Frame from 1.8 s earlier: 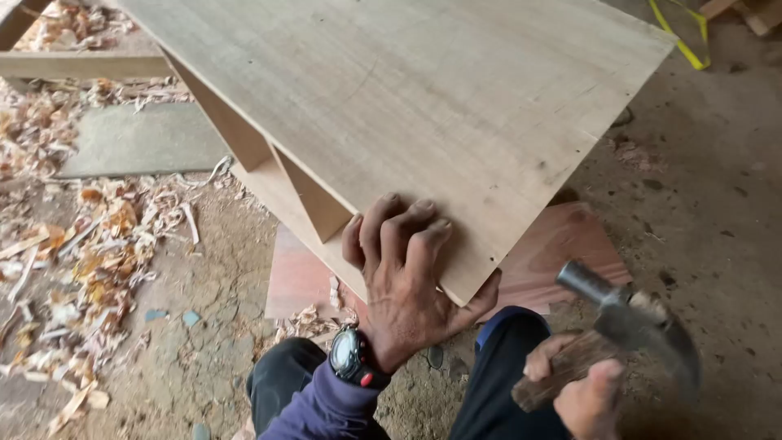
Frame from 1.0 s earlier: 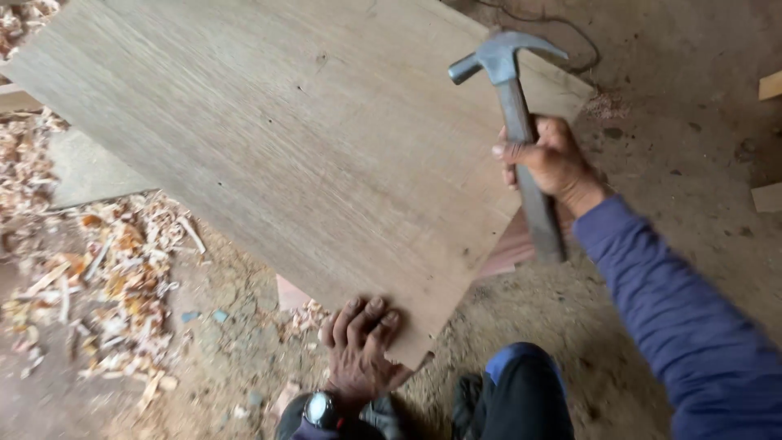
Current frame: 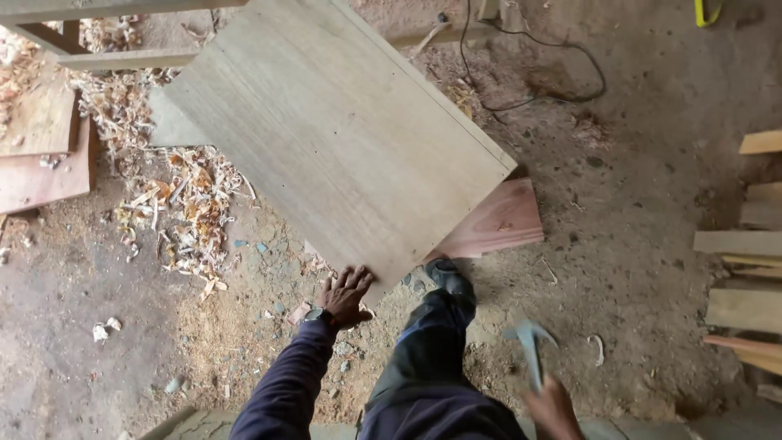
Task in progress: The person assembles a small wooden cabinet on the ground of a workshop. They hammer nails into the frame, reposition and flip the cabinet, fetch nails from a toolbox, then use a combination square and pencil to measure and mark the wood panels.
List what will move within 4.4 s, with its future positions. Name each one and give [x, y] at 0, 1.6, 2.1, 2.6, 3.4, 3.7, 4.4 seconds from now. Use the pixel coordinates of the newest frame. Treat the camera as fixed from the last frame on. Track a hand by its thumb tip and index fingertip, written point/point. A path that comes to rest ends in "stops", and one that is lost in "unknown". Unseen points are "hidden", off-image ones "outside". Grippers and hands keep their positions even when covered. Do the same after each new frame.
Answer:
claw hammer with wooden handle: [534, 364] hidden hidden [429, 133] [429, 177] [430, 180] [419, 230]
small metal nail: hidden hidden hidden outside hidden hidden [397, 289]
right hand: [518, 388]/[529, 380] outside outside outside [442, 180]/[443, 175] [444, 193]/[429, 167] [457, 224]/[448, 224]

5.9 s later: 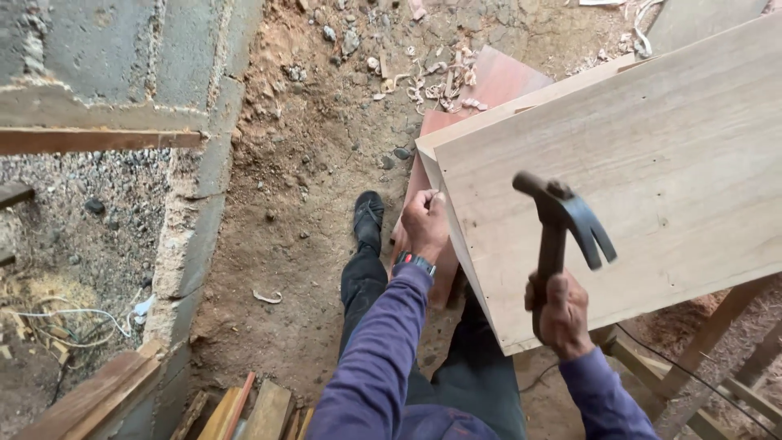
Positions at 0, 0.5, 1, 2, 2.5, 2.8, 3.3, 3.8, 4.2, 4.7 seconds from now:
claw hammer with wooden handle: [551, 253] [546, 311] [537, 312] [517, 307] [600, 368] [601, 365] [597, 357] [553, 336] [534, 325] [535, 321]
small metal nail: [436, 194] [469, 252] [470, 254] [469, 259] [475, 285] [479, 290] [487, 298] stops
left hand: [441, 194]/[440, 195] [467, 261]/[466, 260] [470, 260]/[467, 256] [468, 260]/[467, 260] [473, 287]/[471, 286] [485, 309]/[484, 305] [488, 304]/[483, 301] [487, 306]/[487, 301] [490, 306]/[488, 303] [491, 307]/[488, 308]
right hand: [563, 280]/[533, 284] [557, 339]/[536, 350] [544, 334]/[530, 348] [523, 337]/[514, 331] [608, 402]/[578, 395] [611, 389]/[600, 401] [614, 384]/[605, 392] [572, 357]/[568, 371] [545, 342]/[551, 350] [548, 338]/[552, 347]

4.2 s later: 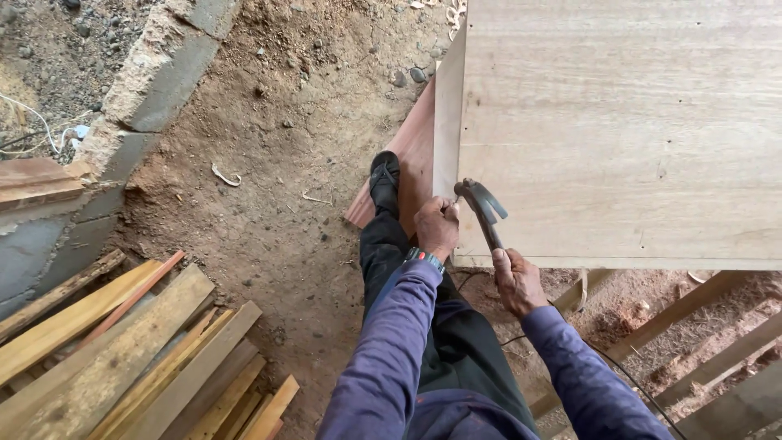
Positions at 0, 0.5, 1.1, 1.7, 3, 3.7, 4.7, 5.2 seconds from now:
claw hammer with wooden handle: [491, 235] [493, 233] [516, 295] [499, 295] [581, 348] [528, 323] [383, 384] [266, 351]
small metal nail: [457, 199] [456, 201] [454, 253] [455, 253] hidden [476, 293] hidden hidden
left hand: [454, 205]/[452, 204] [455, 207]/[450, 209] [450, 260]/[448, 259] [450, 259]/[449, 260] [489, 302]/[490, 293] [468, 287]/[472, 284] [313, 173]/[309, 169] [349, 235]/[352, 231]
right hand: [495, 252]/[497, 269] [500, 251]/[499, 269] [526, 320]/[513, 336] [505, 314]/[501, 330] [568, 364]/[551, 374] [536, 320]/[518, 324] [369, 378]/[355, 375] [264, 343]/[249, 338]

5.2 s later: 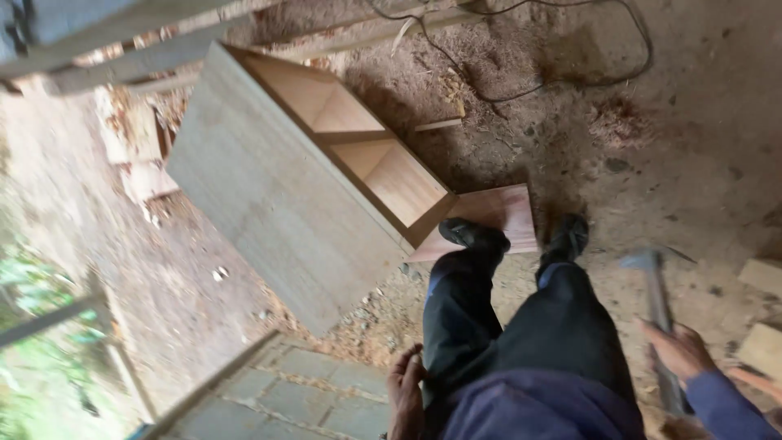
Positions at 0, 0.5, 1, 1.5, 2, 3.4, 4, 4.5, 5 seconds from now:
claw hammer with wooden handle: [659, 308] [540, 277] [432, 249] [396, 218] [388, 235] [409, 211] [399, 188] [395, 192] [405, 192]
small metal nail: hidden hidden [339, 185] [344, 198] [349, 211] [367, 174] [368, 174] [366, 174] [371, 169]
left hand: [416, 354]/[419, 347] [351, 221]/[353, 218] [339, 196]/[344, 194] [343, 202]/[347, 200] [340, 209]/[343, 210] [364, 175]/[362, 181] [362, 179]/[362, 180] [361, 177]/[361, 180] [359, 178]/[367, 174]

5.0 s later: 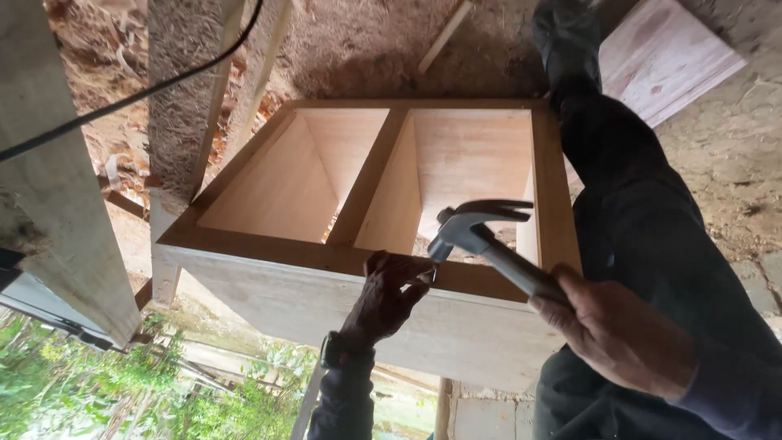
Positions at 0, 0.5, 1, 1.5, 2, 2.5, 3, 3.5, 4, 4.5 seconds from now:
claw hammer with wooden handle: [511, 263] [506, 274] [498, 278] [494, 270] [498, 264] [526, 223] [529, 263] [492, 283] [501, 259] [585, 182]
left hand: [429, 291]/[434, 276] [435, 301]/[431, 284] [435, 285]/[430, 281] [434, 282]/[431, 283] [434, 282]/[433, 287] [432, 281]/[431, 285] [411, 295]/[388, 264] [411, 300]/[383, 254] stops
right hand: [532, 318]/[544, 308] [531, 318]/[538, 305] [520, 322]/[525, 309] [517, 310]/[524, 302] [530, 308]/[539, 303] [537, 295]/[548, 293] [556, 326]/[548, 281] [543, 333]/[517, 285] [542, 325]/[526, 275] [567, 289]/[557, 223]

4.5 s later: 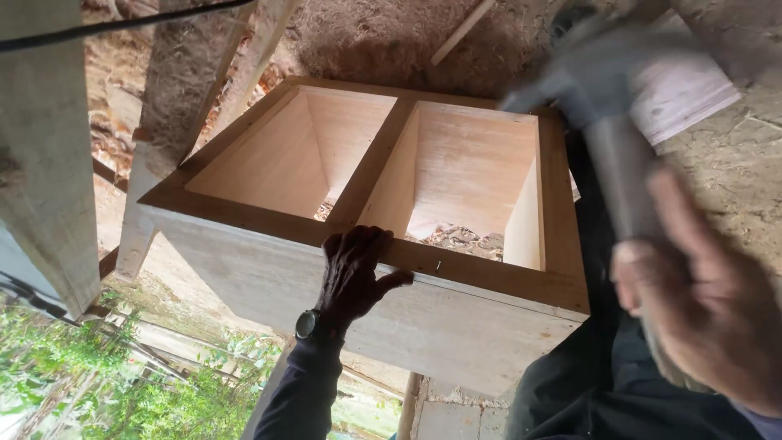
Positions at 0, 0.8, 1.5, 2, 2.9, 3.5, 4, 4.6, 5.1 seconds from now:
claw hammer with wooden handle: [623, 171] [652, 166] [597, 193] [544, 246] [567, 252] [501, 270] [553, 196] [629, 162] outside
left hand: [414, 282]/[390, 237] [414, 282]/[390, 240] [413, 278]/[389, 238] [414, 284]/[390, 243] [475, 273]/[451, 253] [400, 289]/[378, 241] [398, 279]/[378, 246] [392, 279]/[372, 241] [411, 273]/[343, 229]
right hand: [591, 279]/[587, 212] [592, 291]/[584, 219] [593, 291]/[603, 210] [574, 315]/[583, 244] [595, 320]/[584, 270] [531, 313]/[539, 306] [559, 268]/[571, 281] [565, 280]/[573, 289] outside

